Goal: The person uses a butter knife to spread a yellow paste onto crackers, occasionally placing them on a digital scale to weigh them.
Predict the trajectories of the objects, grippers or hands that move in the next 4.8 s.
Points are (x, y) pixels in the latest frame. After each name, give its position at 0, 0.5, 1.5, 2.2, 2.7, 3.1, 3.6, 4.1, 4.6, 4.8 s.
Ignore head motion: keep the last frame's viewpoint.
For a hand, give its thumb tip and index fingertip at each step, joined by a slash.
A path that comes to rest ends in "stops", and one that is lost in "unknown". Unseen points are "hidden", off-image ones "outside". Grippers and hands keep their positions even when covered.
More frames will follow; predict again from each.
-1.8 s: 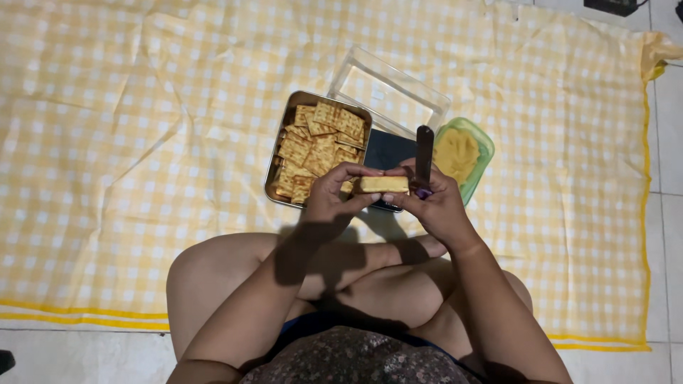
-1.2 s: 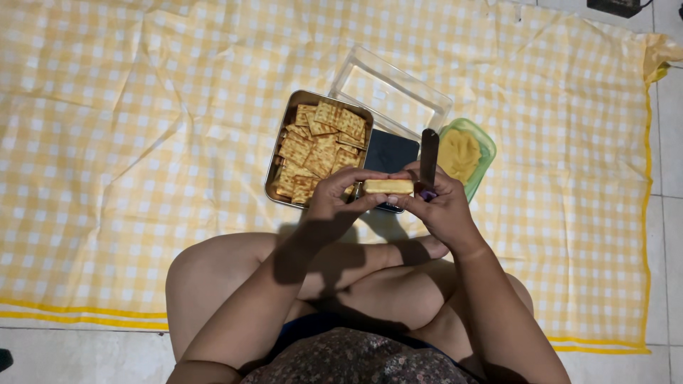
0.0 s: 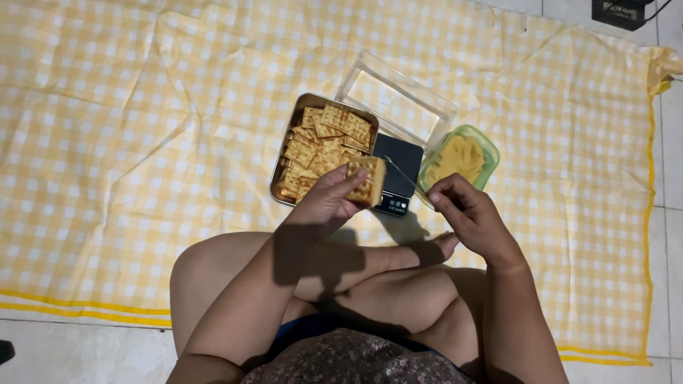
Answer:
cracker sandwich with yellow filling: (365, 180) (360, 178) (347, 162) (354, 173) (349, 162) (351, 156) (349, 157) (355, 169) stops
butter knife with purple handle: (423, 193) (417, 193) (406, 205) (404, 197) (388, 214) (415, 194) (407, 203) (406, 200) (402, 197) (397, 201)
left hand: (364, 170)/(370, 167) (360, 169)/(366, 166) (345, 153)/(345, 151) (351, 160)/(355, 165) (343, 152)/(348, 158) (345, 160)/(346, 151) (350, 164)/(349, 138) (349, 159)/(347, 164) stops
right hand: (432, 196)/(431, 195) (421, 198)/(422, 197) (399, 208)/(402, 206) (394, 200)/(402, 205) (378, 216)/(385, 220) (420, 197)/(421, 200) (406, 204)/(409, 207) (413, 201)/(413, 208) (402, 197)/(404, 202) (395, 203)/(397, 205)

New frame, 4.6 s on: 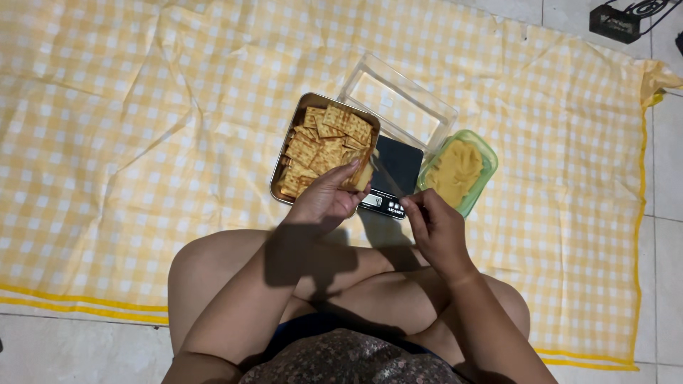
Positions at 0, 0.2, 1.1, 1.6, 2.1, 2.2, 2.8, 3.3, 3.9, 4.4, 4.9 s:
cracker sandwich with yellow filling: (359, 171) (356, 169) (350, 167) (354, 175) (353, 174) (352, 172) (349, 161) (347, 169) (351, 168) (356, 173) (352, 166)
butter knife with purple handle: (404, 199) (400, 204) (395, 203) (405, 203) (397, 206) (394, 209) (386, 212) (393, 208) (395, 207) (402, 201) (388, 213)
left hand: (358, 159)/(353, 168) (355, 157)/(349, 167) (351, 158)/(351, 164) (350, 160)/(353, 167) (350, 161)/(352, 173) (349, 157)/(351, 171) (335, 149)/(341, 167) (350, 159)/(350, 171) (351, 153)/(352, 168) (353, 161)/(358, 177) (344, 154)/(352, 172)
right hand: (405, 200)/(406, 205) (398, 205)/(399, 208) (399, 204)/(401, 208) (395, 203)/(403, 207) (389, 207)/(400, 217) (386, 209)/(397, 219) (384, 217)/(389, 218) (394, 206)/(396, 211) (394, 205)/(397, 209) (394, 204)/(402, 207) (382, 217)/(390, 222)

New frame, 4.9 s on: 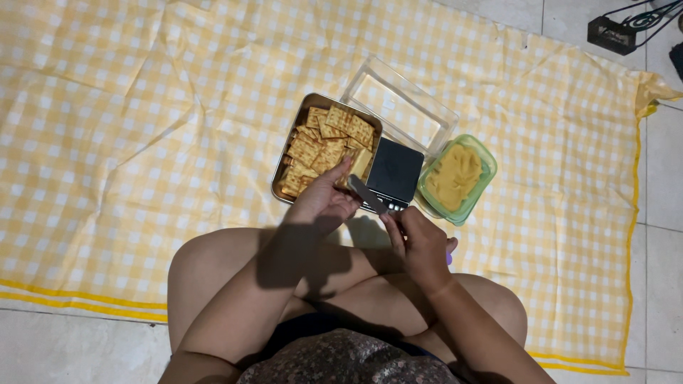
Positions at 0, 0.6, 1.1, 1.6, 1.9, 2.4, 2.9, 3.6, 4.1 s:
cracker sandwich with yellow filling: (355, 167) (355, 164) (354, 168) (354, 168) (356, 164) (391, 190) (394, 192) (396, 191) (378, 174)
butter knife with purple handle: (391, 214) (393, 210) (404, 205) (408, 203) (402, 213) (438, 192) (442, 192) stops
left hand: (348, 155)/(355, 174) (355, 161)/(353, 177) (354, 162)/(355, 175) (353, 162)/(355, 174) (355, 161)/(350, 170) (384, 185)/(379, 182) (384, 195)/(379, 183) (399, 209)/(392, 181) (381, 187)/(376, 165)
right hand: (385, 219)/(392, 224) (392, 209)/(395, 216) (397, 207)/(405, 216) (398, 206)/(408, 214) (389, 219)/(400, 210) (402, 195)/(410, 191) (405, 197)/(413, 192) (400, 203)/(416, 190) (442, 200)/(451, 197)

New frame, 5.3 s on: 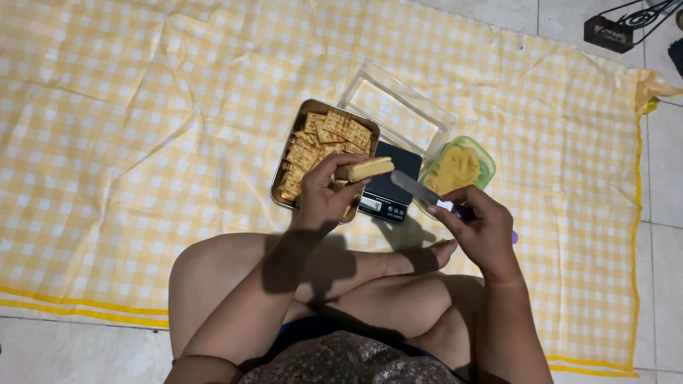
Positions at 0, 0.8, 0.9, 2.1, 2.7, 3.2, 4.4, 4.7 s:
butter knife with purple handle: (445, 204) (413, 199) (410, 201) (409, 207) (405, 209) (406, 196) stops
left hand: (372, 180)/(365, 163) (366, 170)/(369, 171) (363, 169)/(367, 172) (353, 160)/(356, 167) stops
right hand: (433, 211)/(444, 201) (407, 203)/(414, 203) (408, 206)/(415, 204) (407, 216)/(415, 210) (406, 218)/(410, 212) (404, 201)/(409, 197) (402, 205)/(408, 204) (398, 202)/(405, 201)

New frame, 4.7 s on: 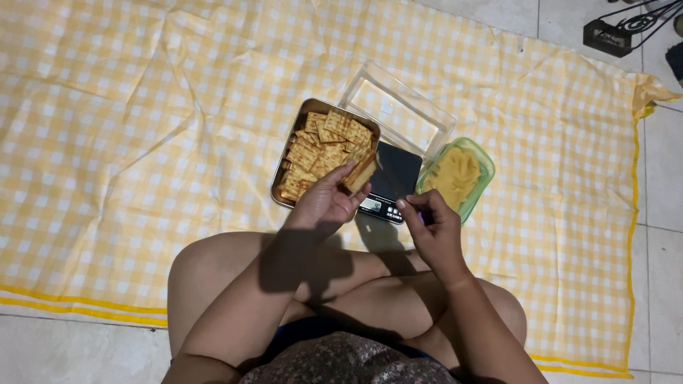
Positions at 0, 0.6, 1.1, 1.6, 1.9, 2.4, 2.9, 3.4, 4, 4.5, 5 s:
cracker sandwich with yellow filling: (360, 172) (355, 164) (349, 165) (358, 176) (356, 170) (382, 186) (382, 192) (391, 186) (426, 175) stops
butter knife with purple handle: (406, 199) (386, 213) (391, 208) (400, 205) (422, 204) (426, 193) (422, 193) (428, 181) (453, 173) (463, 169) (457, 171)
left hand: (352, 161)/(355, 168) (349, 156)/(351, 162) (349, 160)/(350, 170) (355, 165)/(356, 175) (363, 169)/(350, 170) (375, 190)/(371, 183) (376, 194)/(374, 183) (368, 186)/(362, 176) (373, 247)/(385, 220) (383, 239)/(390, 211) (383, 238)/(391, 211)
right hand: (399, 203)/(406, 202) (379, 219)/(389, 213) (388, 214)/(395, 210) (391, 210)/(400, 212) (394, 206)/(408, 198) (395, 192)/(396, 189) (391, 196)/(396, 185) (394, 189)/(402, 178) (428, 176)/(437, 177) stops

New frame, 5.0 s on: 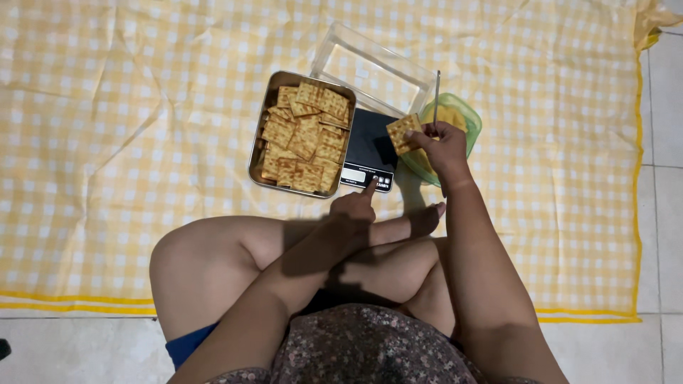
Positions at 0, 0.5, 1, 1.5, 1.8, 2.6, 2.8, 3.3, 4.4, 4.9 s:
cracker sandwich with yellow filling: (406, 134) (405, 136) (402, 139) (402, 140) (400, 142) (377, 137) stops
butter knife with purple handle: (435, 129) (433, 131) (428, 130) (426, 131) (423, 134) (391, 131) (391, 131) (449, 127) (419, 133) (388, 133)
left hand: (367, 208)/(374, 180) (363, 208)/(372, 181) (364, 209)/(373, 181) (376, 209)/(376, 183) (338, 152)/(326, 131) (271, 148)/(262, 144) stops
right hand: (409, 136)/(418, 134) (408, 136)/(417, 133) (408, 139)/(415, 136) (405, 141)/(413, 139) (403, 145)/(412, 141) (375, 142)/(388, 133) (373, 140)/(387, 132) (440, 112)/(431, 117) (398, 139)/(404, 130) (375, 147)/(387, 131)

